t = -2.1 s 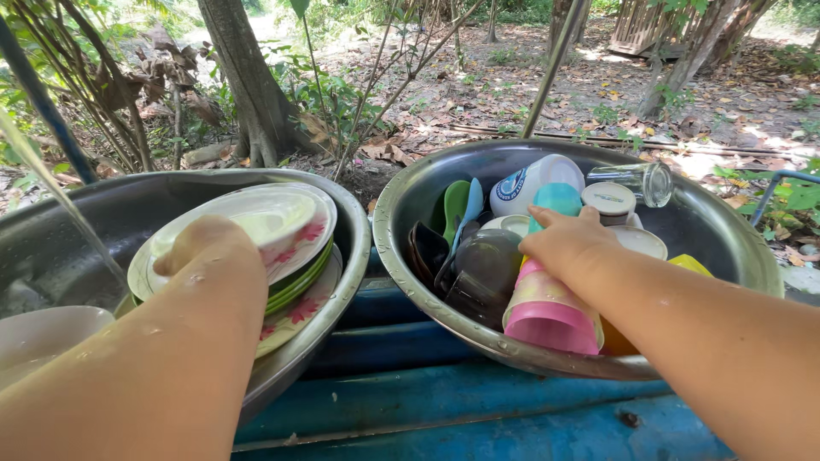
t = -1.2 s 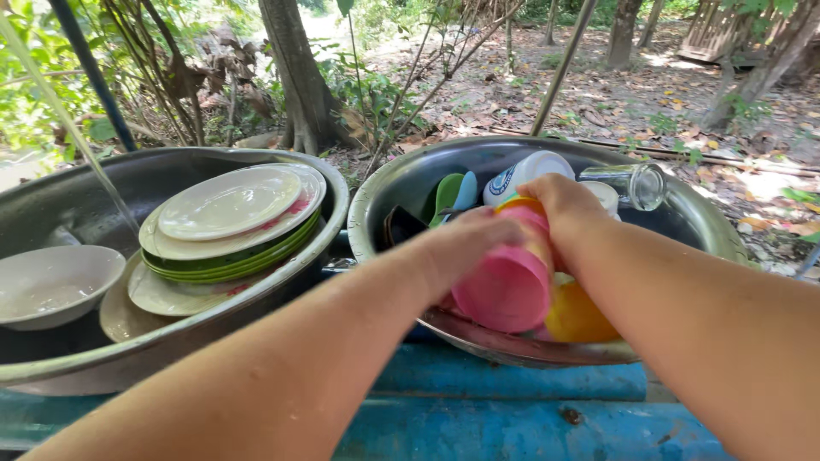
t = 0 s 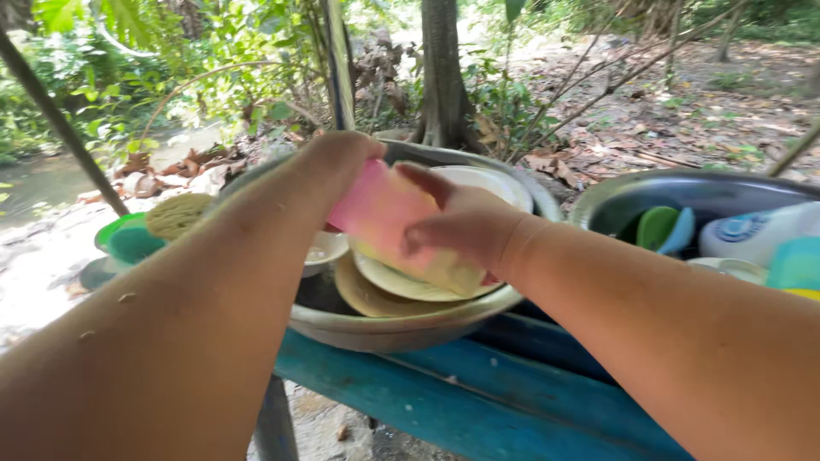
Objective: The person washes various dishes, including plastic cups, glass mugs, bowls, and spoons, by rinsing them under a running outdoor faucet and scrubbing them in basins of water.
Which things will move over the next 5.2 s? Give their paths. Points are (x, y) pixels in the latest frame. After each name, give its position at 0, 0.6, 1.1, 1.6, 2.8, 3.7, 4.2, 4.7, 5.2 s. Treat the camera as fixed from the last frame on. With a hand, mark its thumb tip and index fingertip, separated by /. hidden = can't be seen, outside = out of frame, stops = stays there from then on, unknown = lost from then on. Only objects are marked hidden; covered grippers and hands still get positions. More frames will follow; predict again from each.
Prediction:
pink plastic cup: (378, 211) (301, 207) stops
pale green dotted cup: (429, 254) (347, 296) stops
pink plastic cup: (806, 283) (806, 283) (806, 283) (791, 297) (314, 175) (376, 182) stops
yellow plastic cup: (791, 263) (791, 263) (791, 263) (817, 279) (445, 170) (333, 156) (350, 184) stops
teal plastic cup: (797, 265) hidden hidden outside (492, 221) (408, 263) (395, 269) (400, 275) (400, 275)
clear drinking glass: (677, 340) (677, 340) (677, 340) (677, 340) (677, 340) (677, 340) (677, 340) (677, 340) (690, 357)
left hand: (376, 146)/(374, 164) (297, 196)/(269, 157) (690, 216)/(657, 187) (815, 255)/outside (283, 141)/(291, 153) (286, 125)/(294, 130) (351, 165)/(339, 145) (670, 240)/(660, 244) (688, 310)/(680, 320)
right hand: (407, 253)/(400, 171) (390, 247)/(384, 221) (728, 204)/(720, 200) outside (467, 201)/(464, 160) (386, 249)/(376, 207) (413, 253)/(429, 205) (709, 250)/(726, 257) (716, 287)/(686, 297)

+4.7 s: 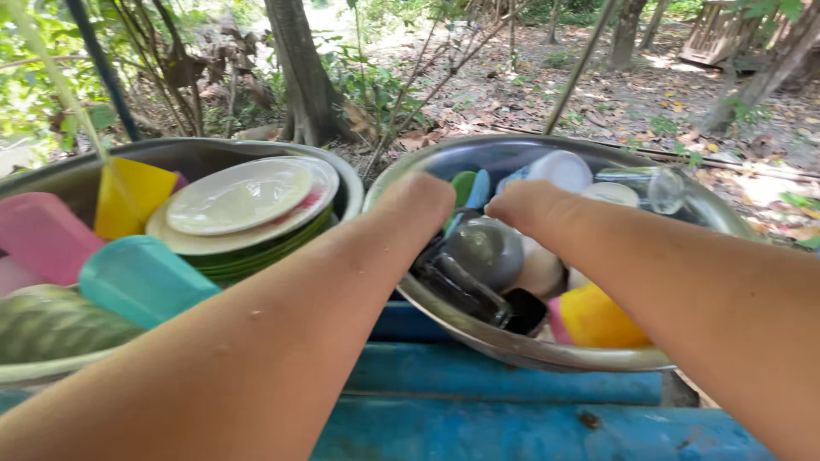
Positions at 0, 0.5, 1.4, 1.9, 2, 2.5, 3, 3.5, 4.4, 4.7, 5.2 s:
clear drinking glass: (464, 288) (479, 302) (286, 165) (118, 146) (118, 133) (146, 169) (125, 146) (151, 146) (135, 130) (132, 125) (106, 129)
left hand: (441, 204)/(436, 209) (471, 262)/(467, 272) (261, 71)/(276, 86) (125, 70)/(127, 92) (116, 64)/(119, 83) (175, 80)/(178, 113) (160, 110)/(147, 135) (157, 128)/(158, 116) (150, 96)/(168, 119) (136, 92)/(155, 113) (123, 59)/(133, 76)
right hand: (483, 207)/(500, 210) (475, 238)/(466, 251) (295, 133)/(250, 174) (117, 120)/(70, 138) (126, 117)/(69, 128) (117, 127)/(117, 167) outside outside (183, 112)/(181, 165) (174, 104)/(148, 117) (145, 112)/(82, 140)

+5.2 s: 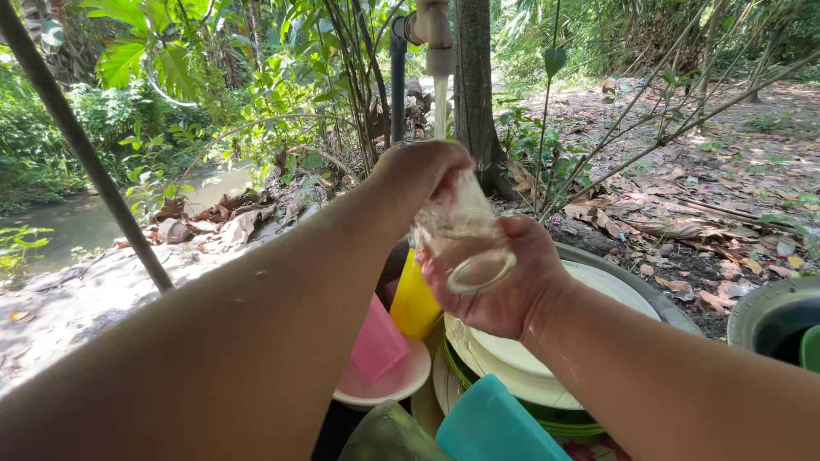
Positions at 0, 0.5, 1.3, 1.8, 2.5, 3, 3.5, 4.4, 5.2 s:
clear drinking glass: (461, 233) (464, 241) (422, 249) (375, 337) (401, 382) (476, 413) (437, 385) stops
gray bowl: hidden hidden hidden hidden hidden outside outside outside (470, 212)
left hand: (467, 154)/(466, 170) (452, 163)/(460, 146) (388, 214)/(409, 222) (360, 284)/(345, 299) (389, 338)/(391, 343) (498, 354)/(483, 340) outside outside (508, 147)/(505, 176)
right hand: (496, 217)/(426, 237) (492, 220)/(440, 244) (439, 206)/(435, 201) (419, 342)/(407, 309) (477, 341)/(472, 337) (558, 364)/(553, 340) outside outside (503, 160)/(462, 164)

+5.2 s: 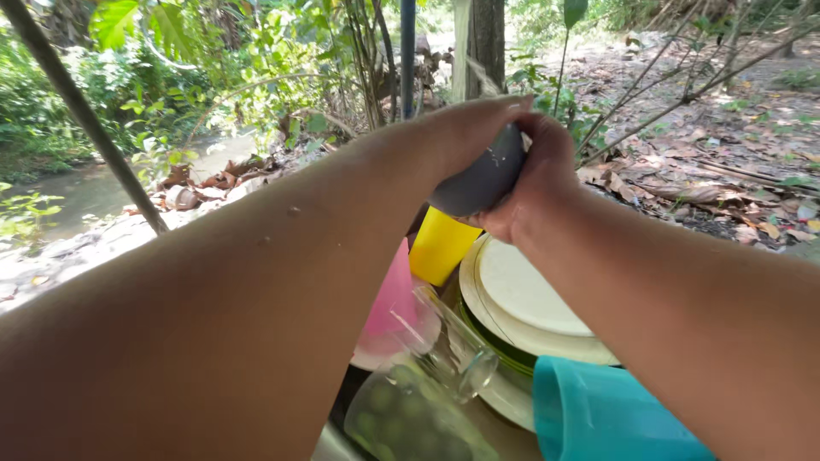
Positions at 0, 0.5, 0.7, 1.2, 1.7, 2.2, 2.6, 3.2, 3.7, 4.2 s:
gray bowl: (480, 173) (487, 201) (523, 219) (555, 250) stops
green plastic serving spoon: outside outside outside outside outside outside outside (764, 252) (638, 259) (639, 270)
light blue rice paddle: outside outside outside outside outside outside outside (672, 175) (566, 229) (473, 275)
large metal serving spoon: hidden hidden hidden hidden hidden hidden outside outside (673, 373) hidden
left hand: (524, 102)/(519, 136) (512, 162)/(520, 173) (542, 193)/(541, 194) (723, 266)/(721, 257) outside outside outside (645, 242)/(644, 231) (513, 252)/(513, 239) (755, 255)/(752, 246)
right hand: (518, 116)/(473, 122) (524, 153)/(478, 173) (576, 160)/(555, 175) outside outside outside outside (711, 274)/(694, 286) (604, 264)/(606, 283) outside

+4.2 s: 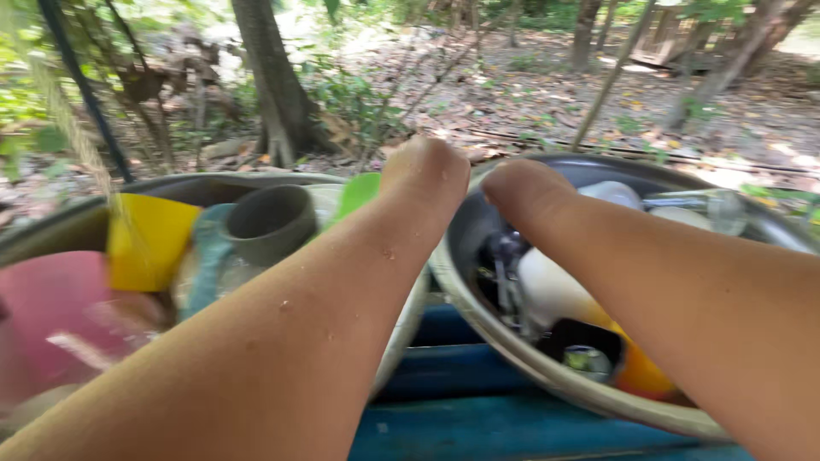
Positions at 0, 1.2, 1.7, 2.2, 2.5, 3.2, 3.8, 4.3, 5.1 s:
clear drinking glass: (694, 209) (694, 209) (694, 209) (675, 219) (664, 225) (639, 238) (683, 68) (207, 148) (73, 160)
left hand: (446, 185)/(447, 179) (635, 266)/(632, 261) (665, 223)/(650, 211) (652, 215)/(627, 196) (651, 210)/(620, 186) (632, 220)/(609, 168) (545, 140)/(540, 147) (72, 79)/(92, 70) (112, 64)/(135, 91)
right hand: (511, 207)/(510, 208) (685, 268)/(682, 215) (674, 217)/(664, 207) (659, 214)/(649, 210) (657, 222)/(654, 215) (630, 247)/(636, 228) (666, 25)/(627, 70) (210, 97)/(209, 131) (114, 127)/(36, 145)

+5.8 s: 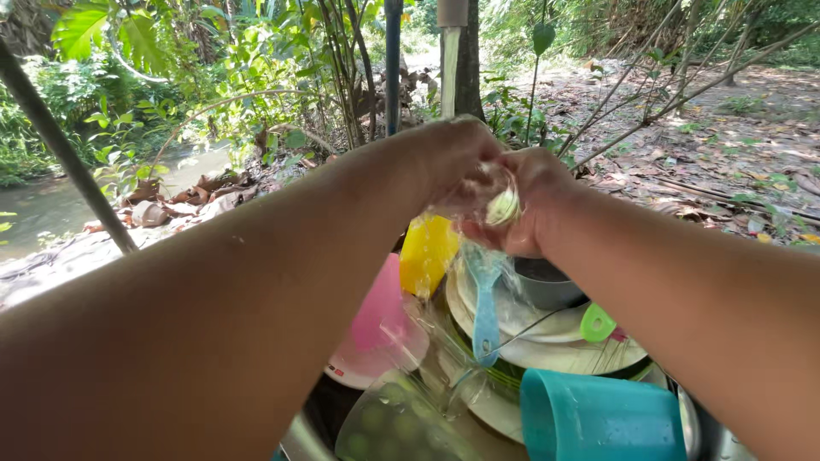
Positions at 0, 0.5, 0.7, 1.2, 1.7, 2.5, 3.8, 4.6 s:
clear drinking glass: (477, 195) (487, 219) (468, 214) (469, 197) (446, 205) hidden hidden hidden
left hand: (495, 153)/(495, 168) (494, 194)/(485, 199) (488, 166)/(477, 174) (443, 139)/(448, 156) (402, 178)/(421, 188) (384, 342)/(342, 289) outside (807, 204)/(755, 247)
right hand: (504, 168)/(481, 181) (494, 184)/(460, 214) (486, 189)/(446, 201) (512, 188)/(466, 200) (487, 158)/(475, 152) (439, 391)/(417, 342) outside outside/(716, 293)

